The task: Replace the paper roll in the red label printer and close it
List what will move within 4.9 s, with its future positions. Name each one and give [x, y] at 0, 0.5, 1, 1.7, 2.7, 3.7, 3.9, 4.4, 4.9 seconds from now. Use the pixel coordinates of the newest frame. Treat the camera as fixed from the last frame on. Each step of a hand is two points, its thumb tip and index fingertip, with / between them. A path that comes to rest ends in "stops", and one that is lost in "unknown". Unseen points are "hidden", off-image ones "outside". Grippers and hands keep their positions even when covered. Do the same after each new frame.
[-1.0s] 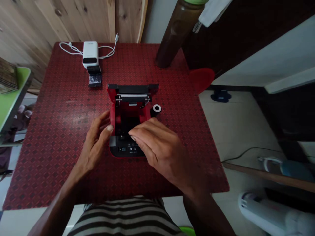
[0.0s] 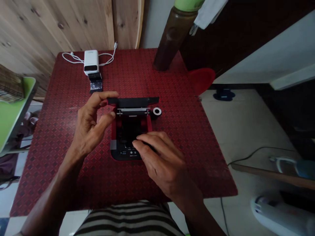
black paper roll with white ends: [131, 130] hidden hidden hidden [130, 127] [129, 125] [141, 127] [158, 147] [158, 145]
left hand: [115, 111]/[119, 98] [112, 139]/[122, 128] [126, 153]/[125, 134] [118, 140]/[113, 122] [117, 140]/[114, 121] [115, 141]/[113, 123] stops
right hand: [141, 145]/[132, 146] [141, 150]/[129, 148] [135, 148]/[128, 144] [149, 146]/[149, 131] [150, 145]/[154, 127] [131, 125]/[125, 127] [143, 131]/[137, 128] [156, 149]/[156, 141] [165, 150]/[159, 137]

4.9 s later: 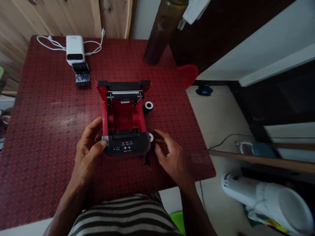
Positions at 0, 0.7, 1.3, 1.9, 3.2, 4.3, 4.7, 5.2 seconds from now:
black paper roll with white ends: [148, 107] [154, 107] [129, 121] [122, 122] [120, 126] hidden hidden hidden
left hand: [107, 137]/[103, 118] [107, 137]/[103, 119] [108, 138]/[105, 121] [107, 137]/[105, 121] [103, 93]/[111, 90] [109, 127]/[105, 110] [108, 130]/[104, 113] [107, 141]/[103, 118]
right hand: [156, 143]/[151, 131] [147, 111]/[148, 106] [131, 126]/[124, 118] [124, 116]/[120, 122] [127, 143]/[117, 145] [129, 139]/[120, 135] [135, 142]/[130, 131] [144, 147]/[149, 131]

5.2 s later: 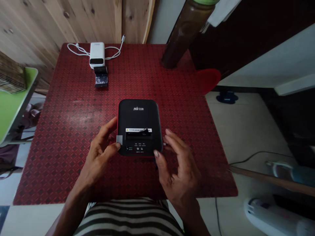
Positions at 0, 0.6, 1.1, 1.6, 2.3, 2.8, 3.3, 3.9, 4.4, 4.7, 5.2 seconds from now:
black paper roll with white ends: hidden hidden [164, 143] [164, 143] [164, 143] [164, 143] [164, 143] [164, 143] [165, 142] [189, 126] [133, 117]
black paper roll with white ends: hidden hidden [137, 123] [134, 123] [136, 118] [200, 100] [165, 114] stops
right hand: [157, 150]/[164, 135] [156, 151]/[165, 132] [159, 147]/[164, 131] [138, 116]/[130, 118] [137, 118]/[131, 120] [184, 108]/[195, 97] [158, 116]/[162, 112] [169, 149]/[165, 134] [163, 142]/[159, 136] [186, 131]/[180, 120] [144, 120]/[135, 117]

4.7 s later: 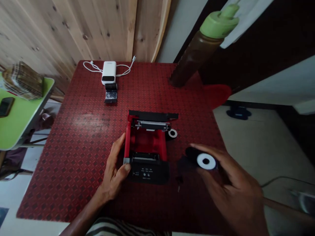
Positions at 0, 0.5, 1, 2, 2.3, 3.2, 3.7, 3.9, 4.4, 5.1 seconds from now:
black paper roll with white ends: [201, 159] [142, 141] [141, 144] [142, 152] [143, 151] [144, 153] [148, 154] [149, 153] hidden hidden
left hand: [129, 162]/[124, 135] [131, 167]/[124, 137] [130, 167]/[125, 137] [124, 159]/[122, 134] [138, 155]/[136, 144] [134, 153]/[139, 156] [146, 139]/[144, 110] [143, 135]/[148, 123] [142, 175]/[146, 160] [131, 166]/[124, 140]
right hand: [196, 160]/[190, 147] [152, 142]/[142, 137] [145, 140]/[140, 143] [150, 154]/[141, 158] [150, 150]/[142, 155] [147, 156]/[143, 163] [159, 168]/[150, 169] [162, 170]/[152, 169] [160, 171]/[153, 171] [168, 182]/[176, 162]

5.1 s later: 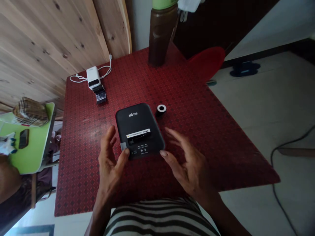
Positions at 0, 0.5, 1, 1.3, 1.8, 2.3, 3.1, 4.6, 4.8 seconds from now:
red and black label printer: [140, 131] [140, 132] [141, 135] [141, 135] [139, 135] [138, 134] [139, 135] [139, 137] [138, 137]
black paper roll with white ends: hidden hidden hidden hidden [137, 133] [138, 133] [170, 139] hidden hidden
black paper roll with white ends: [161, 110] [161, 110] [161, 110] [161, 110] [161, 110] [161, 110] [161, 110] [137, 132] [136, 131]
left hand: [127, 147]/[115, 128] [122, 143]/[118, 128] [123, 147]/[119, 132] [123, 147]/[119, 132] [125, 149]/[119, 131] [130, 155]/[117, 133] stops
right hand: [162, 150]/[163, 130] [156, 153]/[156, 137] [157, 158]/[158, 140] [157, 158]/[159, 140] [160, 139]/[153, 131] [135, 131]/[129, 133] [174, 142]/[168, 134] [144, 131]/[135, 132] [139, 129]/[134, 133]

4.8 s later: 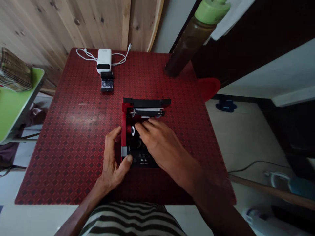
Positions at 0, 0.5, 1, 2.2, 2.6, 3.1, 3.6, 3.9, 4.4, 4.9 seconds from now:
left hand: [129, 154]/[121, 128] [130, 154]/[121, 128] [120, 147]/[114, 121] [126, 139]/[123, 121] [126, 147]/[124, 125] [124, 149]/[122, 127] [127, 150]/[124, 128] stops
right hand: [142, 130]/[135, 133] [144, 129]/[130, 129] [144, 140]/[139, 148] [148, 154]/[141, 152] [169, 150]/[164, 145] [170, 135]/[162, 132] [167, 130]/[159, 128] [171, 127]/[162, 127] [145, 134]/[136, 138] [140, 125]/[133, 124]

